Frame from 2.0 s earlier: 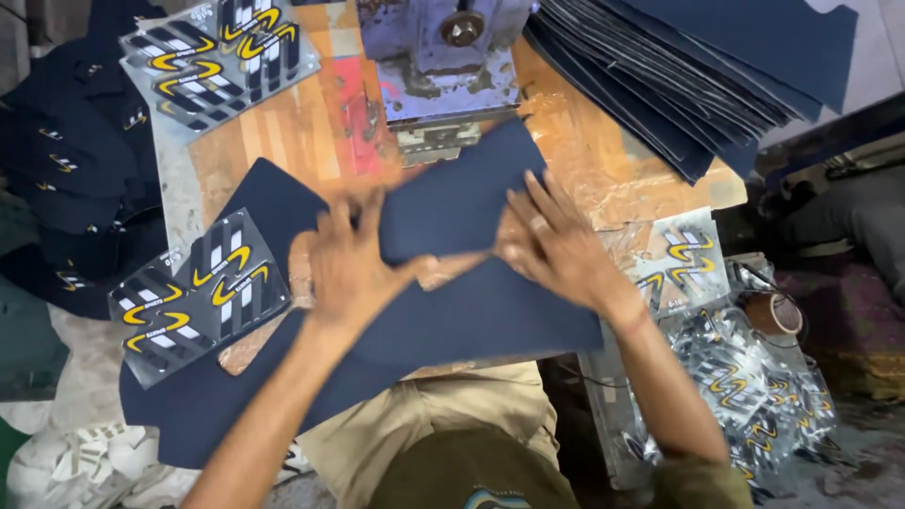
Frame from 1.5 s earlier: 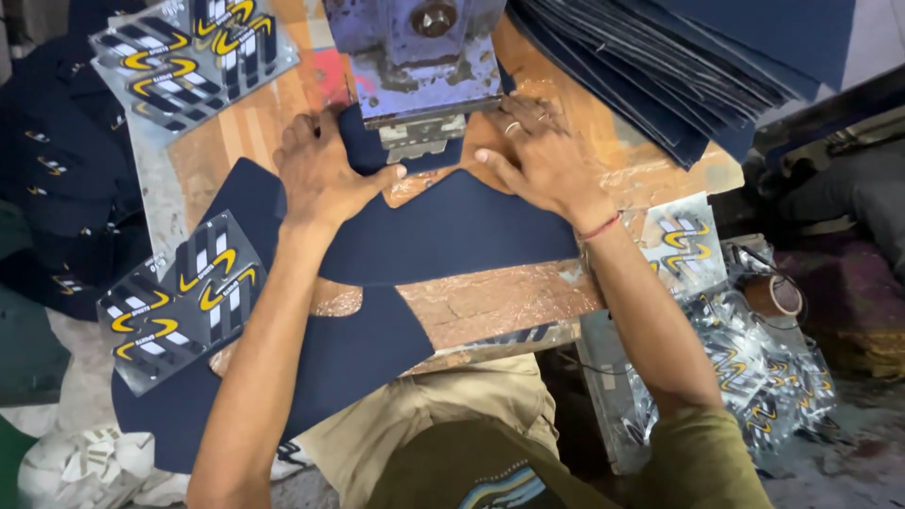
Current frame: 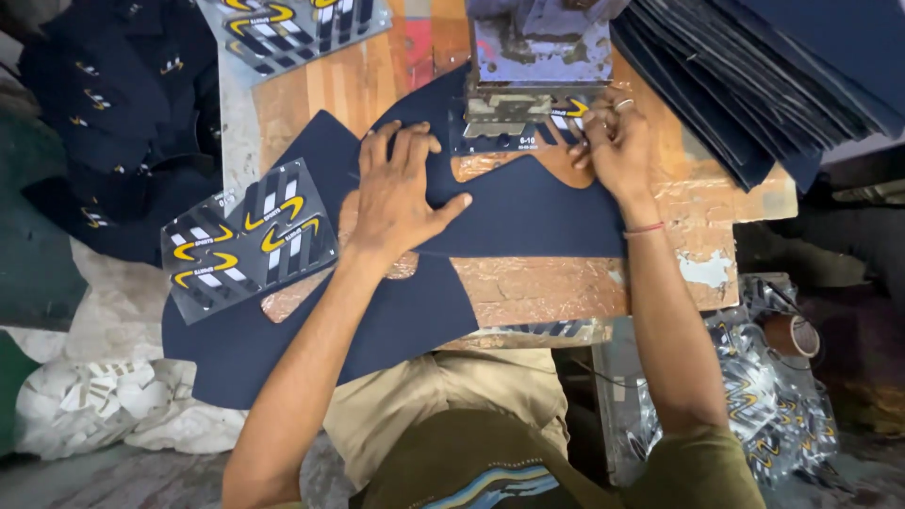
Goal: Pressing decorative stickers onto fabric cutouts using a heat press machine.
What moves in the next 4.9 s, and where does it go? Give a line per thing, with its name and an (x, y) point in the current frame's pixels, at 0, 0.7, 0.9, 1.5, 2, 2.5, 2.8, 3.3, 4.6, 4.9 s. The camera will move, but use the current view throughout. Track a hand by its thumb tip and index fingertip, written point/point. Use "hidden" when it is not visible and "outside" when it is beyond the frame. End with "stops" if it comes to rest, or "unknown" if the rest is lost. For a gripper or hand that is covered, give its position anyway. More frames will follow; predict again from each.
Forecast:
navy fabric cutout: (233, 353) (233, 353) (233, 353) (233, 353) (311, 359) (308, 361) (274, 349) (249, 375) (134, 173) (134, 173)
navy fabric cutout: (438, 198) (440, 197) (442, 191) (447, 194) (421, 179) stops
clear sticker sheet with yellow logos: (247, 240) (247, 240) (247, 240) (247, 240) (291, 260) (254, 296) (317, 482) (662, 229) (671, 210) (687, 227)
left hand: (464, 200)/(443, 148) (470, 195)/(450, 134) (472, 194)/(454, 132) (470, 195)/(457, 134) (277, 247)/(240, 244) (291, 317)/(295, 317) (344, 409)/(340, 402) (227, 327)/(153, 287) (386, 238)/(355, 200) (436, 106)/(409, 61)
right hand: (588, 115)/(593, 91) (596, 106)/(601, 79) (596, 105)/(601, 78) (605, 112)/(615, 83) (545, 243)/(544, 226) (313, 199)/(274, 162) (329, 272)/(300, 233) (675, 186)/(698, 172) (646, 236)/(655, 209) (668, 251)/(671, 238)

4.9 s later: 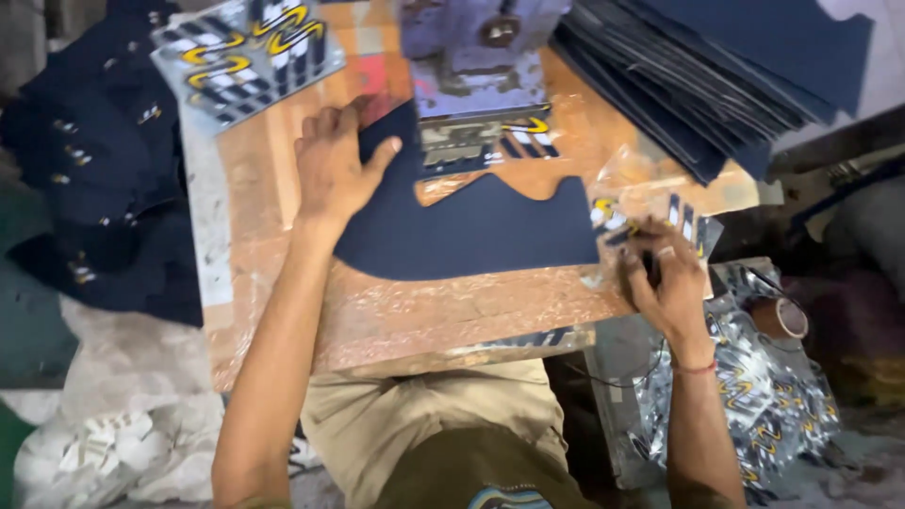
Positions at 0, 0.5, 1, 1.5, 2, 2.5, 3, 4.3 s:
navy fabric cutout: (389, 212) (371, 216) (234, 430) (217, 377) stops
navy fabric cutout: hidden (726, 3) (565, 176) (436, 314) (403, 215) (406, 216) (381, 193) (402, 218)
clear sticker sheet with yellow logos: (651, 229) (670, 249) (670, 249) (670, 249) (670, 249) (674, 253) (473, 215) (499, 140)
clear sticker sheet with yellow logos: (502, 141) (454, 150) (313, 264) (257, 256) stops
left hand: (395, 144)/(364, 106) (381, 125)/(358, 109) (266, 285)/(212, 252) (465, 287)/(420, 206) (425, 165)/(366, 104) (428, 189)/(414, 147) (433, 235)/(430, 175) (441, 223)/(420, 169)
right hand: (635, 254)/(636, 241) (713, 57)/(746, 2) unknown

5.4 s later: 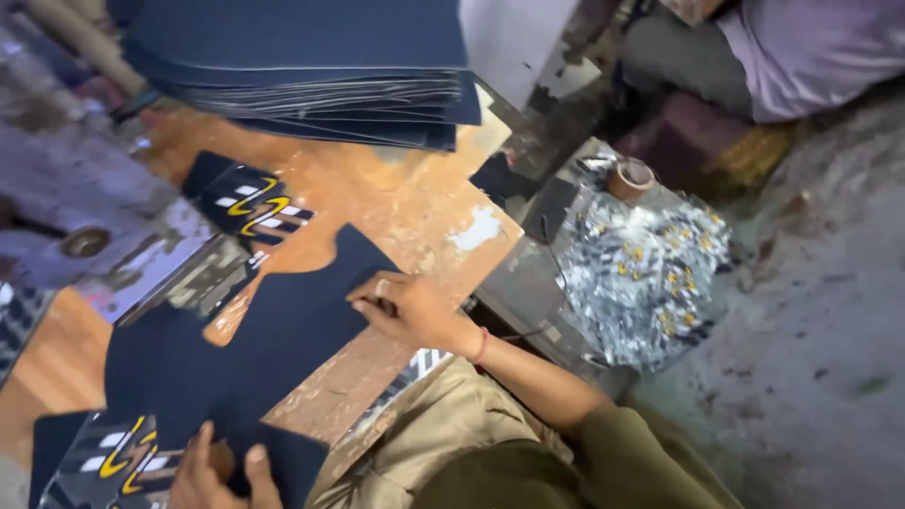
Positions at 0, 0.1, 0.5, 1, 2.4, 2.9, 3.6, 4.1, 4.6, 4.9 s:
navy fabric cutout: (276, 467) (276, 467) (276, 467) (334, 471) outside stops
navy fabric cutout: (191, 375) (188, 390) (191, 382) (180, 372) (180, 372) (180, 372) (175, 362) outside outside outside
navy fabric cutout: hidden hidden hidden hidden hidden hidden (326, 39) (309, 2) (210, 417) (233, 439)
clear sticker sheet with yellow logos: (240, 219) (240, 219) (240, 219) (240, 219) (240, 219) (240, 219) (240, 219) (98, 442) (46, 499) (46, 499)
clear sticker sheet with yellow logos: (127, 460) (127, 460) (127, 460) (221, 448) (426, 245) hidden hidden hidden hidden hidden
clear sticker sheet with yellow logos: hidden hidden hidden hidden outside outside (414, 259) stops
right hand: (361, 311)/(354, 305) (359, 316)/(352, 310) (358, 331)/(355, 314) (269, 382)/(232, 364) (449, 238)/(443, 214) (486, 248)/(476, 231) (446, 197)/(446, 168) (322, 34)/(311, 7) (370, 406)/(342, 404) (342, 327)/(314, 278)

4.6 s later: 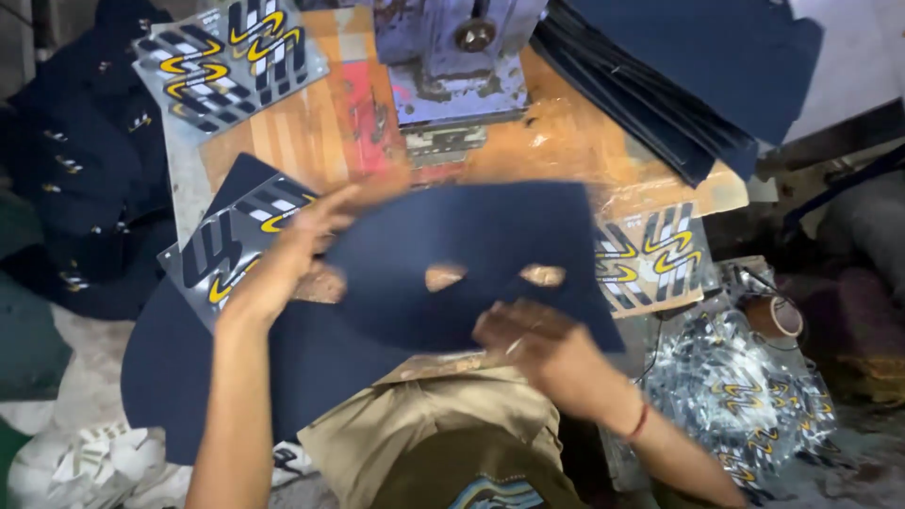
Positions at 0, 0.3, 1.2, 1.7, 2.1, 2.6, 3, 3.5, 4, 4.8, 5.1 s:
navy fabric cutout: (184, 389) (184, 389) (184, 389) (184, 389) (184, 389) (184, 389) (184, 389) (184, 389) (221, 457) (318, 370) (282, 397)
navy fabric cutout: (396, 276) (392, 303) (374, 226) (342, 168) (365, 228) (363, 221) (375, 215) (375, 229) (319, 235) stops
clear sticker sheet with yellow logos: (240, 247) (240, 247) (240, 247) (240, 247) (240, 247) (240, 247) (240, 247) (240, 247) (209, 338) (379, 494) (507, 281)
clear sticker sheet with yellow logos: (643, 259) (643, 259) (626, 261) (390, 241) (384, 138) (385, 130) (390, 130) (375, 136) stops
left hand: (315, 215)/(337, 193) (434, 271)/(375, 196) (398, 204)/(367, 158) (412, 241)/(399, 184) (416, 238)/(383, 186) (417, 233)/(377, 173) (422, 231)/(382, 171) (391, 239)/(362, 180) (176, 330)/(147, 302) (320, 213)/(319, 222) (273, 334)/(174, 271)
right hand: (510, 354)/(492, 337) (517, 276)/(524, 223) (641, 251)/(662, 233) (490, 271)/(480, 244) (466, 155)/(470, 148) (468, 164)/(475, 139) (471, 160)/(478, 136) (483, 195)/(491, 188) (460, 309)/(472, 239) (430, 455)/(416, 460) (544, 281)/(546, 258)

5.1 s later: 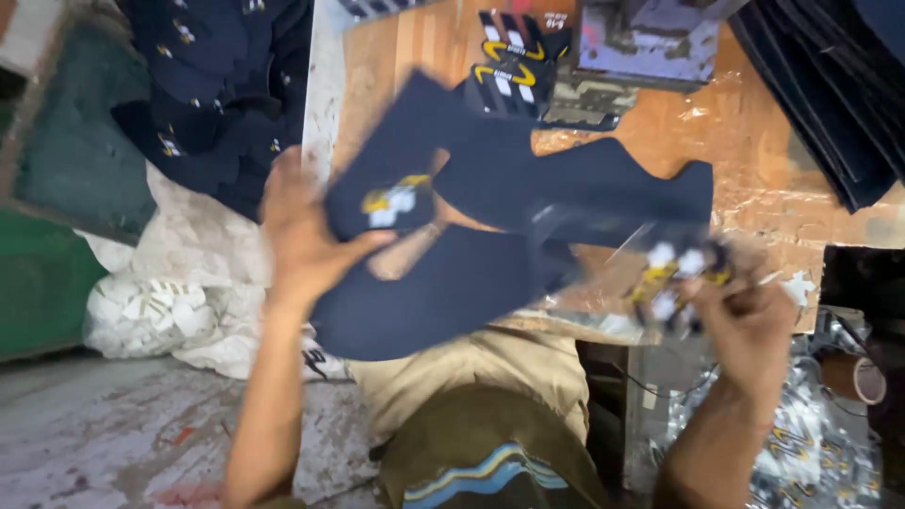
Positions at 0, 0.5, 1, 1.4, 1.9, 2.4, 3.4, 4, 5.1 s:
navy fabric cutout: (368, 304) (211, 96) stops
navy fabric cutout: (495, 163) (495, 163) (495, 163) (495, 163) (525, 153) (395, 216) (308, 261) stops
navy fabric cutout: hidden hidden hidden hidden outside outside (498, 171) (492, 157) (509, 163)
clear sticker sheet with yellow logos: (636, 269) (656, 236) (889, 361) hidden hidden hidden hidden hidden hidden
clear sticker sheet with yellow logos: (530, 68) (530, 68) (530, 68) (530, 68) (545, 69) (420, 115) (342, 155) stops
clear sticker sheet with yellow logos: hidden outside outside (539, 179) (728, 269) (767, 278) (767, 278) (767, 278) (541, 69)
left hand: (381, 243)/(312, 150) (343, 88)/(309, 49) outside (497, 238)/(516, 225) (519, 98)/(477, 28) (394, 127)/(349, 65) (568, 146)/(553, 40) (557, 127)/(542, 29) (546, 178)/(535, 111)
right hand: (682, 283)/(693, 259) (721, 256)/(733, 238) (871, 379)/(882, 373) (671, 249)/(637, 213) (794, 289)/(822, 277) outside (639, 162)/(677, 105) (708, 220)/(770, 186) (628, 117)/(634, 113)

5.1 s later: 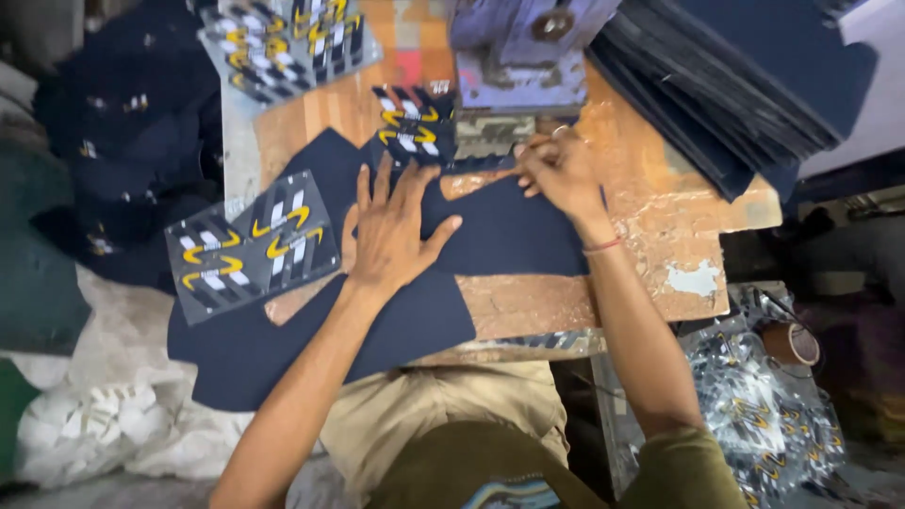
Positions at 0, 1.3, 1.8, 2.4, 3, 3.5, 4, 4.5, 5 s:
navy fabric cutout: (240, 353) (240, 353) (286, 363) (281, 351) (302, 364) (139, 216) stops
navy fabric cutout: (424, 212) (437, 207) (412, 206) (412, 206) (412, 206) (412, 206) (412, 206) (416, 214) (410, 201)
clear sticker sheet with yellow logos: (252, 246) (252, 246) (258, 264) (237, 386) (548, 264) (610, 204) (659, 236) (673, 251) (696, 244)
left hand: (457, 218)/(432, 164) (467, 215)/(443, 155) (264, 250)/(220, 242) (311, 419)/(312, 419) (343, 329)/(264, 262) (256, 296)/(245, 286) (374, 267)/(340, 231) (398, 171)/(357, 115) (405, 140)/(364, 79)
right hand: (520, 149)/(526, 144) (523, 153)/(531, 131) (532, 248)/(534, 232) (311, 226)/(277, 188) (619, 248)/(621, 244) (553, 266)/(569, 229) (624, 254)/(632, 258) (631, 260)/(641, 260) (762, 121)/(785, 99)

